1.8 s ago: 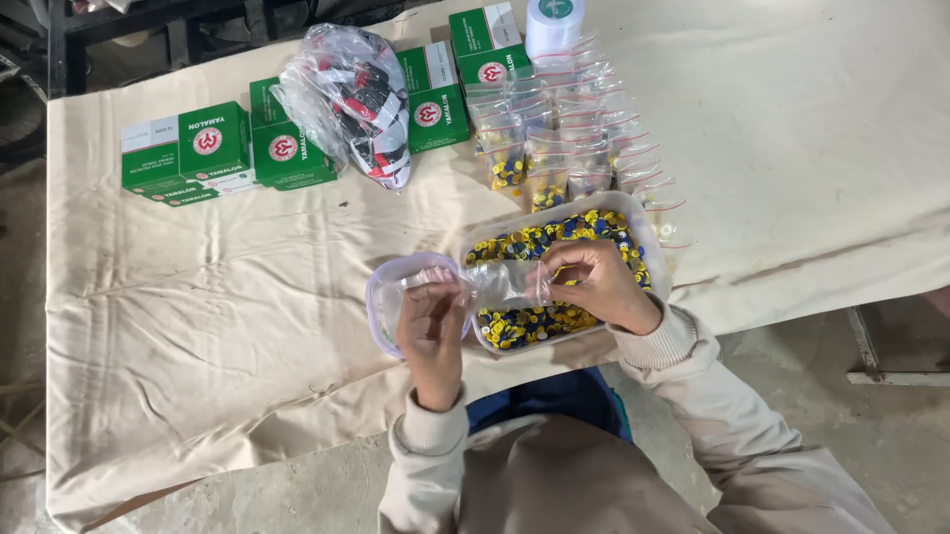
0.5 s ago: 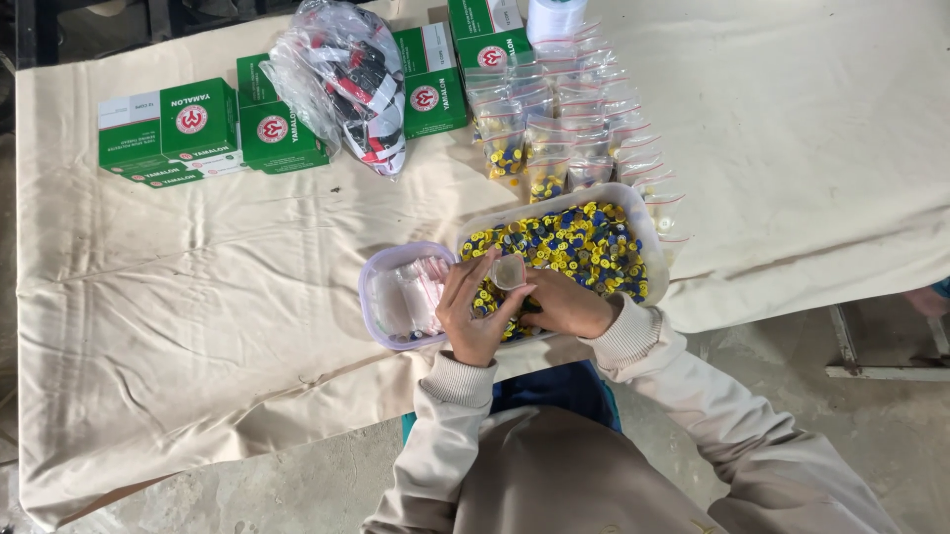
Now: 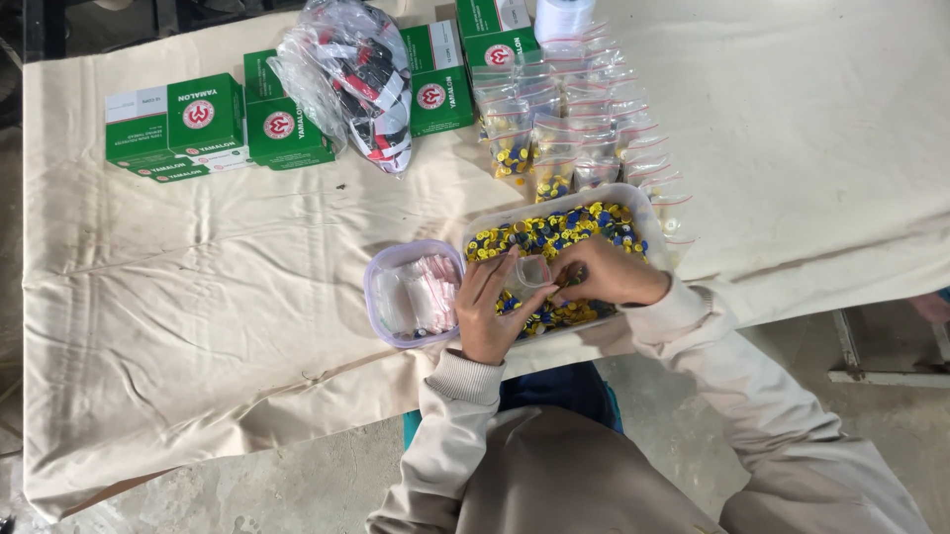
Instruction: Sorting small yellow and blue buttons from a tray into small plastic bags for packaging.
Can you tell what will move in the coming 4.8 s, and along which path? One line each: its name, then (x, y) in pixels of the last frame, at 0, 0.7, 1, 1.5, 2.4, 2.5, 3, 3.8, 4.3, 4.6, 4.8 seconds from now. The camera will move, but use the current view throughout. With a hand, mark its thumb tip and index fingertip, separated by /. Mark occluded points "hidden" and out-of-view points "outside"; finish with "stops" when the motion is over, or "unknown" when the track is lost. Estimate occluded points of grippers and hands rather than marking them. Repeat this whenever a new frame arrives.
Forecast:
small clear zip bag: (530, 273) (523, 277) (519, 278) (513, 260) (528, 266) (531, 267) (521, 278) (524, 272) (498, 245) (492, 242) (500, 245)
left hand: (547, 284)/(515, 249) (545, 277)/(519, 249) (544, 277)/(517, 248) (533, 273)/(500, 242) (547, 279)/(512, 242) (549, 279)/(516, 243) (544, 277)/(518, 249) (546, 277)/(520, 248) (521, 261)/(483, 222) stops
right hand: (550, 300)/(545, 283) (536, 271)/(525, 254) (537, 264)/(525, 257) (547, 295)/(547, 286) (557, 281)/(547, 274) (564, 263)/(558, 258) (532, 270)/(525, 256) (544, 263)/(528, 253) (518, 323)/(504, 300) (512, 331)/(488, 312) (516, 322)/(510, 319)

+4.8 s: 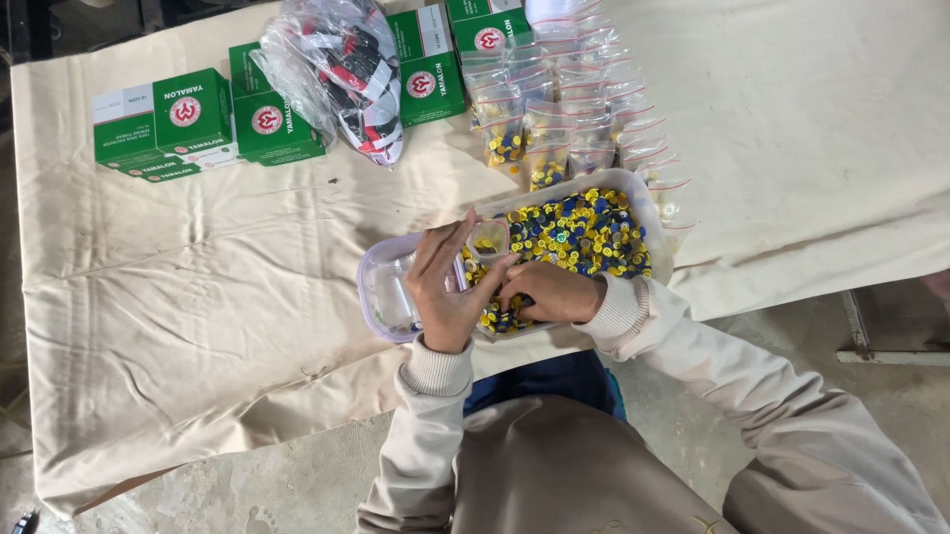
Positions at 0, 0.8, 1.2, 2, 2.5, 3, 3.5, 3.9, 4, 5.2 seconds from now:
small clear zip bag: (488, 239) (533, 266) (522, 271) (523, 262) stops
left hand: (512, 255)/(470, 215) (553, 275)/(524, 246) (543, 272)/(519, 245) (541, 267)/(514, 240) (535, 265)/(503, 235) (539, 267)/(508, 239) (536, 270)/(512, 244) (533, 266)/(501, 237) (533, 265)/(499, 236) (535, 267)/(508, 239)
right hand: (512, 314)/(506, 312) (553, 246)/(549, 242) (537, 264)/(529, 255) (536, 238)/(522, 230) (545, 307)/(542, 296) (557, 264)/(552, 262) (529, 257)/(521, 256) (540, 231)/(537, 227) (545, 249)/(544, 244) (530, 251)/(526, 245)

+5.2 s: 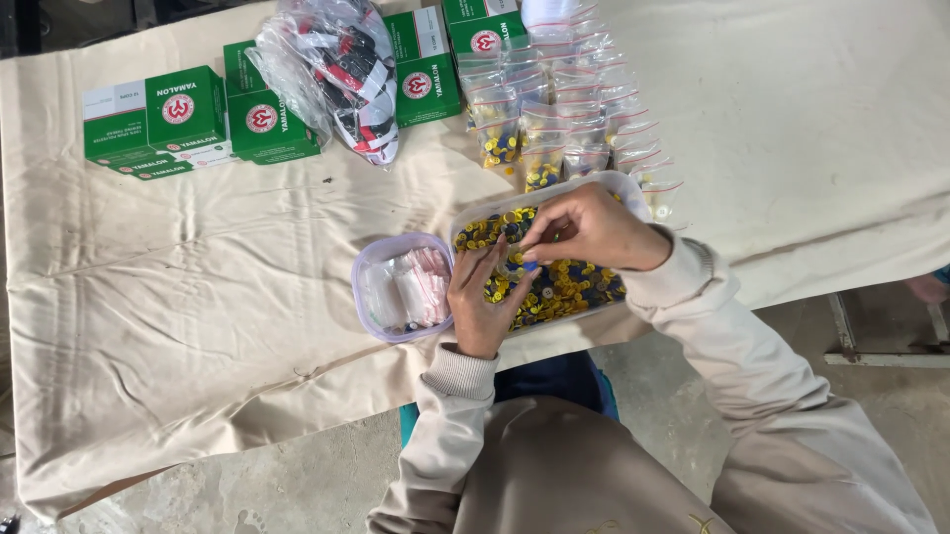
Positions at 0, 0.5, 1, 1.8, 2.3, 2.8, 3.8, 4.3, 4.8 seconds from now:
small clear zip bag: (515, 261) (512, 259) (511, 258) (512, 260) (514, 239) (490, 198) (501, 151) stops
small clear zip bag: hidden hidden hidden hidden hidden hidden hidden (401, 278) (453, 289)
left hand: (531, 267)/(505, 239) (528, 266)/(498, 238) (530, 267)/(500, 237) (530, 267)/(498, 239) (527, 248)/(497, 192) (516, 212)/(514, 205) (411, 290)/(406, 284) (415, 288)/(416, 293) (480, 293)/(475, 298)
right hand: (526, 251)/(522, 245) (541, 234)/(536, 229) (530, 256)/(533, 255) (536, 236)/(531, 221) (521, 256)/(522, 245) (514, 205)/(499, 171) (509, 149)/(503, 141) (499, 168)/(499, 151) (469, 295)/(465, 289)

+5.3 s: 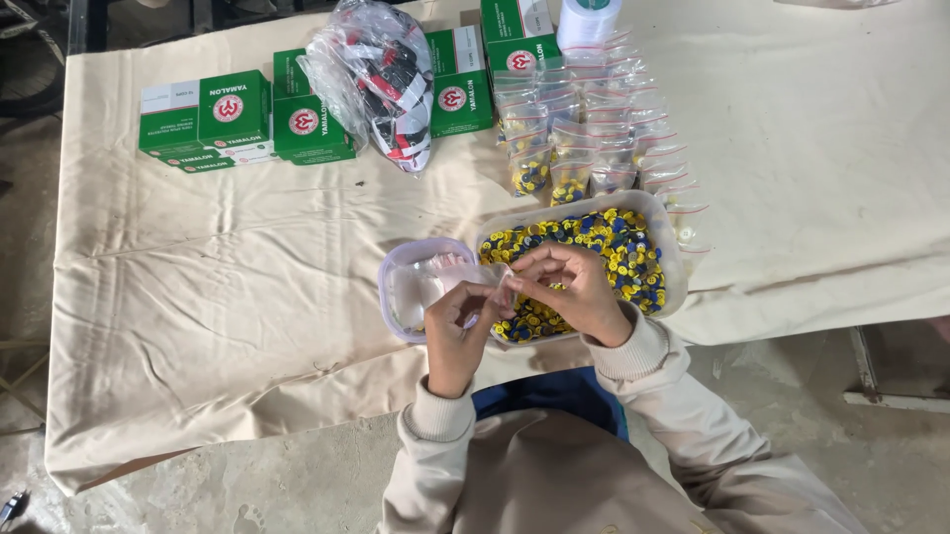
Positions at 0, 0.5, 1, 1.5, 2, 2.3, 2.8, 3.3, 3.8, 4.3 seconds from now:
small clear zip bag: (484, 282) (492, 277) (507, 287) (514, 279) (483, 275) (513, 271) (537, 271) (531, 274) (533, 275) (538, 258)
left hand: (500, 296)/(507, 299) (500, 288)/(494, 294) (537, 305)/(494, 262) (529, 291)/(516, 267) (506, 286)/(466, 254) (532, 283)/(494, 245) (554, 278)/(525, 252) (548, 268)/(526, 241) (552, 268)/(530, 242) (552, 267)/(540, 234)
right hand: (514, 281)/(511, 266) (517, 281)/(515, 278) (530, 276)/(518, 276) (523, 286)/(525, 269) (513, 299)/(504, 261) (522, 286)/(516, 272) (567, 262)/(564, 253) (548, 262)/(542, 254) (545, 265)/(537, 239) (569, 244)/(559, 235)

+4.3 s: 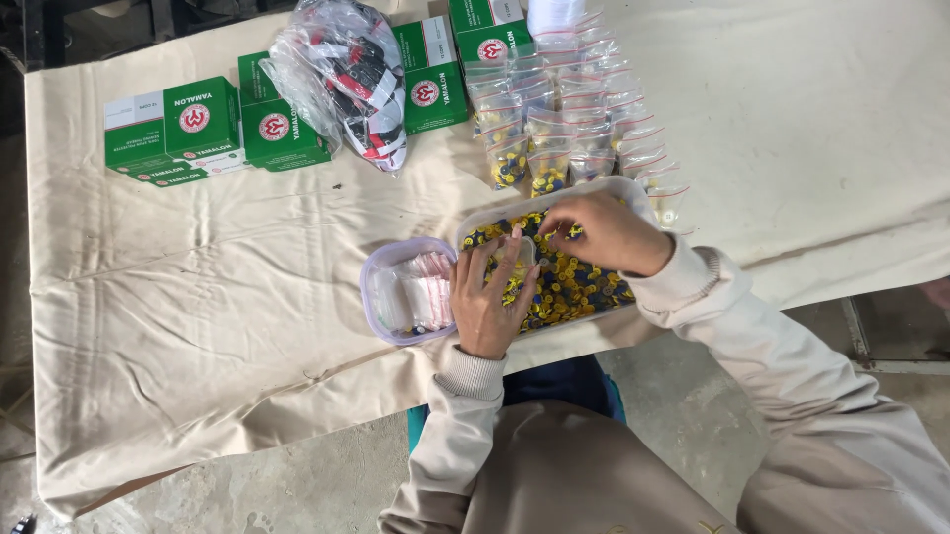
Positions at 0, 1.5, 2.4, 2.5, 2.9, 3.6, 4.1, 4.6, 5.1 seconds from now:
small clear zip bag: (518, 257) (519, 272) (518, 275) (518, 275) (521, 263) (523, 261) (538, 257) stops
left hand: (533, 264)/(518, 232) (534, 271)/(509, 251) (530, 274)/(511, 253) (529, 275)/(511, 253) (532, 270)/(510, 249) (538, 271)/(512, 244) (554, 265)/(528, 239) stops
right hand: (550, 239)/(540, 230) (528, 249)/(525, 251) (516, 260)/(512, 252) (515, 256)/(512, 253) (545, 230)/(543, 234) (596, 250)/(587, 242) (568, 247)/(564, 239) (550, 243)/(546, 235) (553, 239)/(551, 239)

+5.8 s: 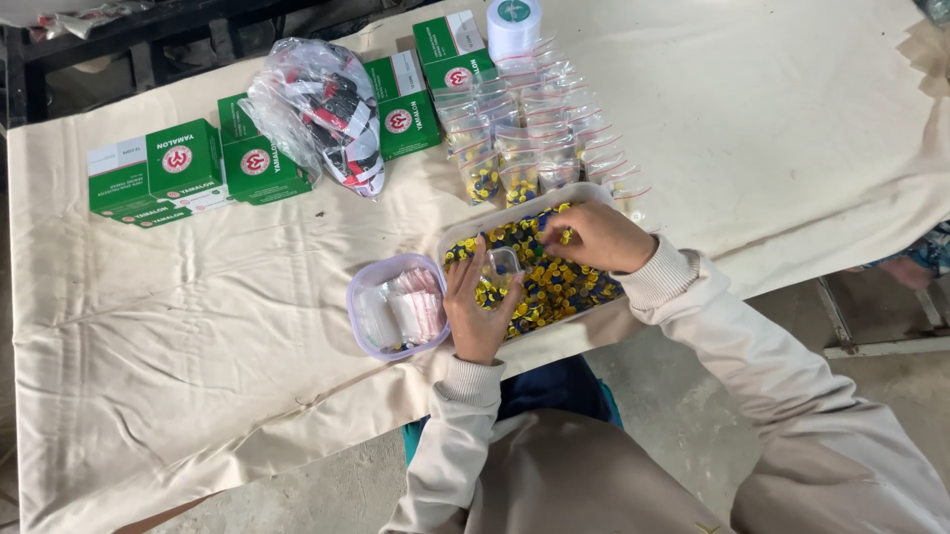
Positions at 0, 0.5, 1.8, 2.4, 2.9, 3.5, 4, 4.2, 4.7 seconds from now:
left hand: (517, 273)/(480, 237) (520, 281)/(493, 243) (523, 282)/(501, 251) (522, 284)/(497, 244) (520, 283)/(496, 246) (516, 281)/(491, 244) (515, 283)/(489, 243) (516, 282)/(482, 239) (514, 281)/(480, 238)
right hand: (544, 247)/(545, 245) (553, 278)/(545, 268) (537, 253)/(533, 247) (537, 296)/(534, 289) (520, 261)/(517, 249) (509, 272)/(507, 257) (509, 268)/(499, 261) (516, 243)/(511, 235) (524, 284)/(525, 276)

